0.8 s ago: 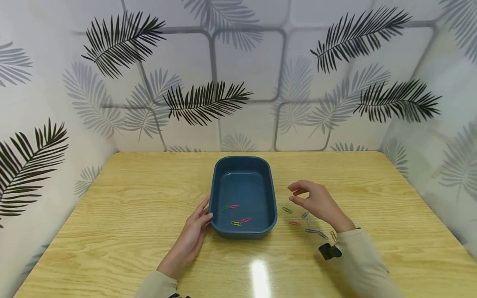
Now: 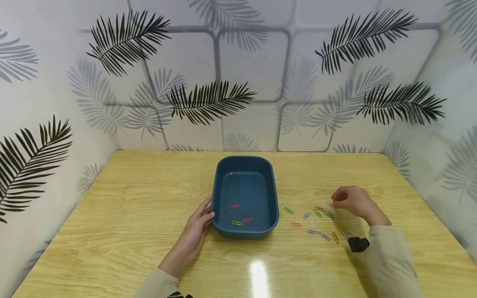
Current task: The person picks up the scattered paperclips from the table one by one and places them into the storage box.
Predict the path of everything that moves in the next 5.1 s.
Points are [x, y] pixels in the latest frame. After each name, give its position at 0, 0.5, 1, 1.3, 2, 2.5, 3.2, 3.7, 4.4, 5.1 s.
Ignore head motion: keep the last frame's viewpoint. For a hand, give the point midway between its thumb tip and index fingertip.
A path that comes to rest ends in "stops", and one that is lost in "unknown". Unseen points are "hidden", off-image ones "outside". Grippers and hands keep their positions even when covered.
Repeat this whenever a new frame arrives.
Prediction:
green paperclip: [329, 215] [328, 214] [328, 215] [329, 212] [328, 209] [322, 193] [299, 187] [285, 192] [274, 201] [260, 220]
right hand: [325, 199] [324, 208] [325, 210] [325, 206] [324, 203] [315, 188] [296, 182] [283, 189] [273, 197] [274, 196]

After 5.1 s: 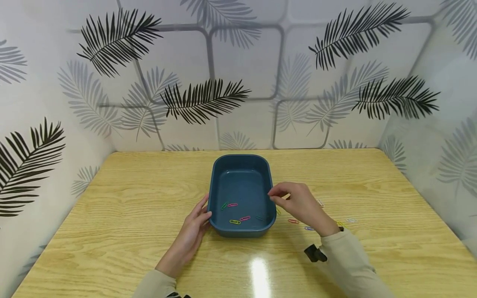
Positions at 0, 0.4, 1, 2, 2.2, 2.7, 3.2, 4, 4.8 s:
pink paperclip: [293, 221] [293, 221] [293, 221] [293, 221] [293, 221] [293, 220] [292, 216] [285, 190] [264, 181]
right hand: [270, 194] [269, 194] [273, 193] [288, 205] [287, 211] [287, 215] [289, 212] [284, 186] [263, 178]

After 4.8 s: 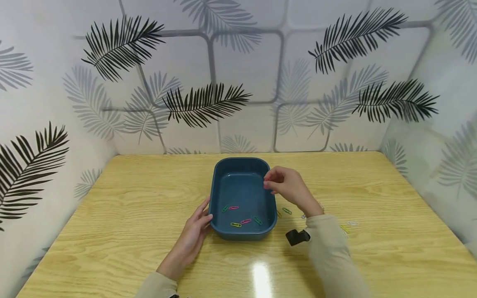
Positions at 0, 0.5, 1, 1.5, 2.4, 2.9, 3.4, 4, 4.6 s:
pink paperclip: [265, 184] [257, 185] [256, 185] [252, 189] [247, 210] stops
right hand: [264, 180] [257, 179] [257, 180] [252, 184] [255, 184] [283, 188] [306, 183] [338, 197] [345, 212]

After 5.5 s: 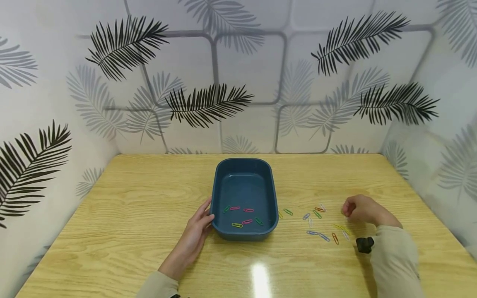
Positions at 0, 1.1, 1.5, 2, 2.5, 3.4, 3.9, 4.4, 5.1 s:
white paperclip: [346, 217] [330, 202] [324, 196] [302, 194] [287, 193] [261, 208] [262, 207] [262, 228] [262, 228]
right hand: [340, 211] [324, 198] [318, 192] [299, 190] [285, 190] [261, 205] [263, 205] [263, 204] [271, 199]

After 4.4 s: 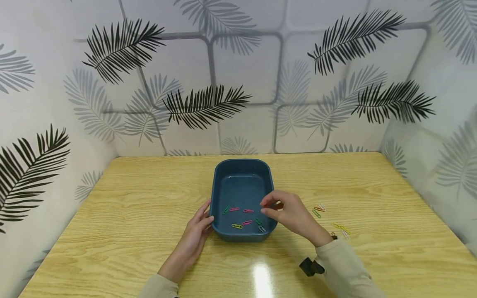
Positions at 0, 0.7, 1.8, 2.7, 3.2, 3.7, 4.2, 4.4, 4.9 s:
yellow paperclip: hidden hidden [281, 214] [288, 212] [288, 210] [289, 202] [286, 197] [286, 196] [285, 192]
right hand: [261, 205] [270, 199] [278, 201] [286, 208] [288, 206] [287, 200] [284, 194] [284, 192] [282, 189]

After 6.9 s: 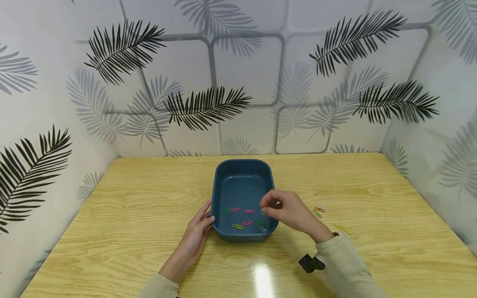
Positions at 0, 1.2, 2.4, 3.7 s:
yellow paperclip: [263, 211] [261, 233] stops
right hand: [262, 205] [295, 189] [317, 195] [315, 203]

